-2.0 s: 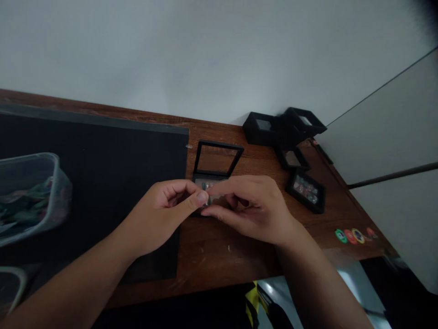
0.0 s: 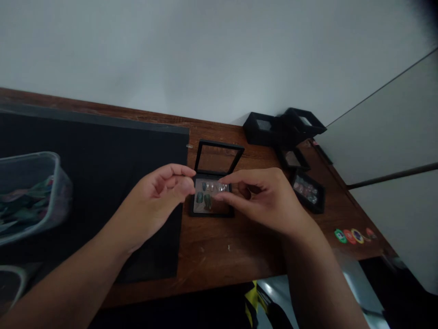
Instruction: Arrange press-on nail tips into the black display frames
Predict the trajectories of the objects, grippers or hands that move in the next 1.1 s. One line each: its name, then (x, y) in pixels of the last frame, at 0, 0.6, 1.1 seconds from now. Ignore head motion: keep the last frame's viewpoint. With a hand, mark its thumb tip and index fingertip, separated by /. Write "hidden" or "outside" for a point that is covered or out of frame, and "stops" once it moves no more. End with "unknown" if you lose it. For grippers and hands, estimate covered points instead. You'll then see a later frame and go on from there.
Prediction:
left hand: (199, 176)/(197, 176) (199, 177)/(186, 171) (195, 175)/(194, 183)
right hand: (217, 198)/(219, 186) (217, 205)/(218, 198) (217, 206)/(214, 197)

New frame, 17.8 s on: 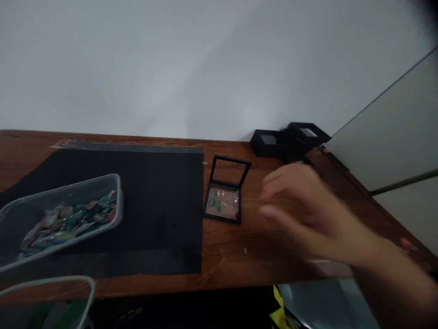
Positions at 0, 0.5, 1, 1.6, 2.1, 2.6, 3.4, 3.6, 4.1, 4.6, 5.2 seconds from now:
open black display frame: (225, 188) (224, 187) (230, 182) stops
silver jeweled nail tip: (235, 199) (235, 199) hidden hidden hidden hidden hidden hidden (234, 189) (236, 188) (250, 191)

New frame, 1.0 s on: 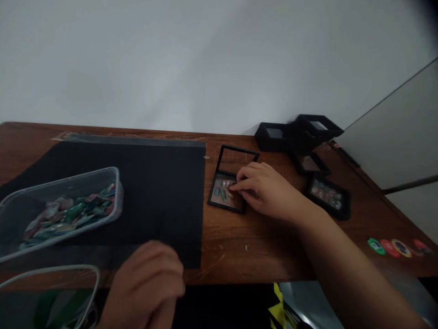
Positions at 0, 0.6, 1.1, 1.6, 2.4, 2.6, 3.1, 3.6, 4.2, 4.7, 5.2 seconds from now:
silver jeweled nail tip: hidden hidden hidden hidden hidden hidden (236, 185) (238, 185) (252, 187) stops
left hand: (165, 287)/(173, 309) (213, 197)/(216, 185) (215, 201)/(217, 191) (219, 207)/(222, 202) (219, 204)/(226, 196) (219, 204)/(225, 195) (220, 210)/(227, 201) (224, 217)/(231, 206) (224, 216)/(231, 206) (218, 208)/(224, 196) (220, 207)/(223, 201)
right hand: (240, 191)/(231, 193) (238, 187)/(231, 184) (246, 190)/(235, 186) (238, 190)/(237, 188) (243, 182)/(240, 180) (245, 183)/(239, 180) (243, 186)/(234, 183) (246, 186)/(239, 179) (259, 191)/(249, 185) (259, 191)/(257, 189) (257, 190)/(251, 181)

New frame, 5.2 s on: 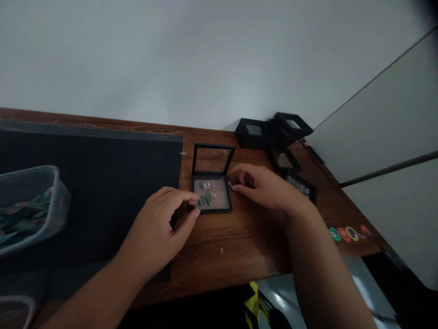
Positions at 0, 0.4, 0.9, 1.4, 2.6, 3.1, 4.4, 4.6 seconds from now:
silver jeweled nail tip: (230, 184) (231, 183) (224, 184) (217, 185) (218, 183) (218, 183) (218, 183) hidden
left hand: (194, 209)/(198, 202) (193, 208)/(197, 204) (193, 210)/(196, 203) (192, 210)/(192, 196) (193, 210)/(200, 202) (197, 216)/(207, 211) (194, 215)/(204, 209) (190, 216)/(204, 201)
right hand: (235, 187)/(230, 178) (232, 188)/(229, 180) (234, 186)/(240, 187) (216, 180)/(219, 186) (220, 206)/(218, 205) (219, 206)/(216, 206) (215, 204)/(214, 198) (215, 203)/(217, 199)

